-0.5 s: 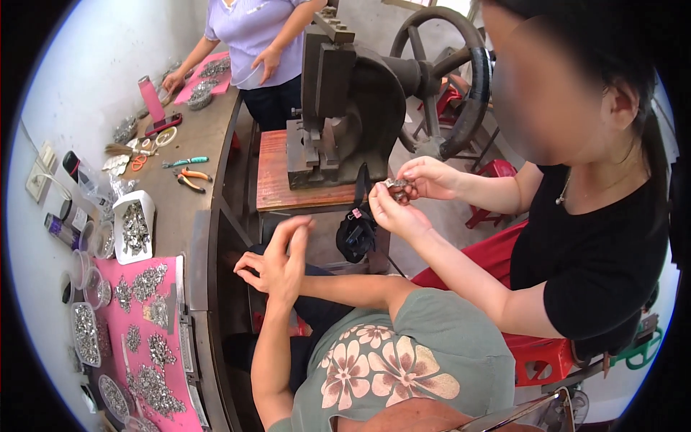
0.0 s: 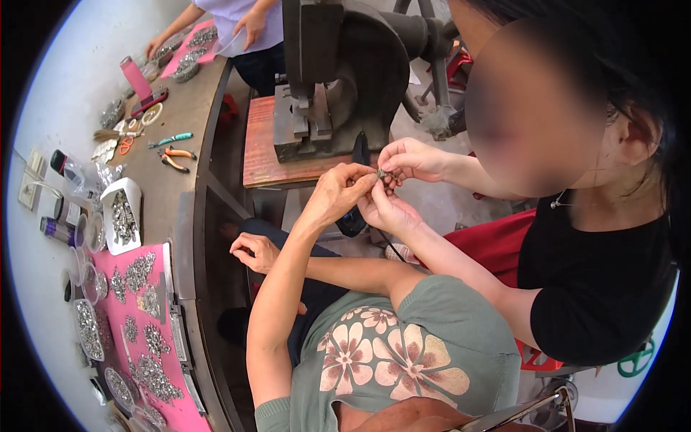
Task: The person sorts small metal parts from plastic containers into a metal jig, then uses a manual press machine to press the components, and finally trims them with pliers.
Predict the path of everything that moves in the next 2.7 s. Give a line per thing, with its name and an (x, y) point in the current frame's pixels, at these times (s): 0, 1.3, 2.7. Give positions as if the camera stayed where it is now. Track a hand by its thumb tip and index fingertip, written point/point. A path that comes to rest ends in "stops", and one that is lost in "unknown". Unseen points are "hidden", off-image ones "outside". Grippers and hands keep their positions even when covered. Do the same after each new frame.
metal link watch band: (384, 177) (246, 273) (249, 273)
left hand: (371, 175)/(368, 172) (239, 284)/(238, 274) (241, 291)/(236, 280)
right hand: (235, 252)/(234, 249) (249, 261)/(241, 258) (253, 254)/(244, 255)

